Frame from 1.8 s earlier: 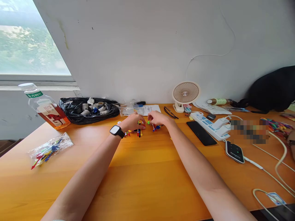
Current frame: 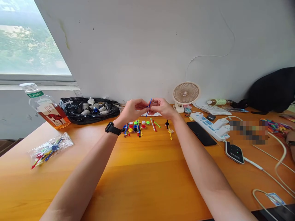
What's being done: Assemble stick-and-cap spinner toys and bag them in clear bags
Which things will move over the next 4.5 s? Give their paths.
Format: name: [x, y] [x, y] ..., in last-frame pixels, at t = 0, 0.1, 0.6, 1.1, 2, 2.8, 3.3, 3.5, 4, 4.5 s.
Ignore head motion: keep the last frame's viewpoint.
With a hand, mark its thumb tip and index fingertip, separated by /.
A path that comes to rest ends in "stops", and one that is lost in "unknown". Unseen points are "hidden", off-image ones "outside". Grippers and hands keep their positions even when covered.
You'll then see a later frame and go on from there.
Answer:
blue plastic stick: [149, 107] [149, 107] hidden hidden [154, 125] stops
blue round cap: [148, 109] [148, 109] [149, 120] [149, 129] [148, 126] stops
black plastic stick: [167, 125] [167, 125] [167, 125] [167, 124] [168, 123] [153, 118] [155, 122] stops
black round cap: [167, 123] [167, 123] [167, 123] [167, 123] [167, 121] [159, 128] [152, 133] [150, 135] [148, 130] [148, 130]
yellow stick-and-cap spinner: [170, 132] [170, 132] [170, 132] [170, 132] [170, 132] [170, 132] [170, 132] [170, 132] [171, 131] [168, 117]
left hand: [151, 110]/[149, 108] [151, 110]/[149, 109] [149, 124]/[149, 124] [148, 131]/[150, 128] [149, 122]/[150, 118] [151, 115]/[150, 113] [153, 134]/[152, 131] [151, 138]/[151, 136] [148, 133]/[149, 127] [144, 127]/[145, 126]
right hand: [148, 109]/[148, 106] [147, 110]/[148, 107] [154, 120]/[155, 121] [152, 127]/[154, 122] [165, 123]/[165, 121] [149, 114]/[149, 113] [153, 121]/[155, 120] [157, 123]/[160, 121] [169, 135]/[170, 128] [166, 125]/[167, 119]

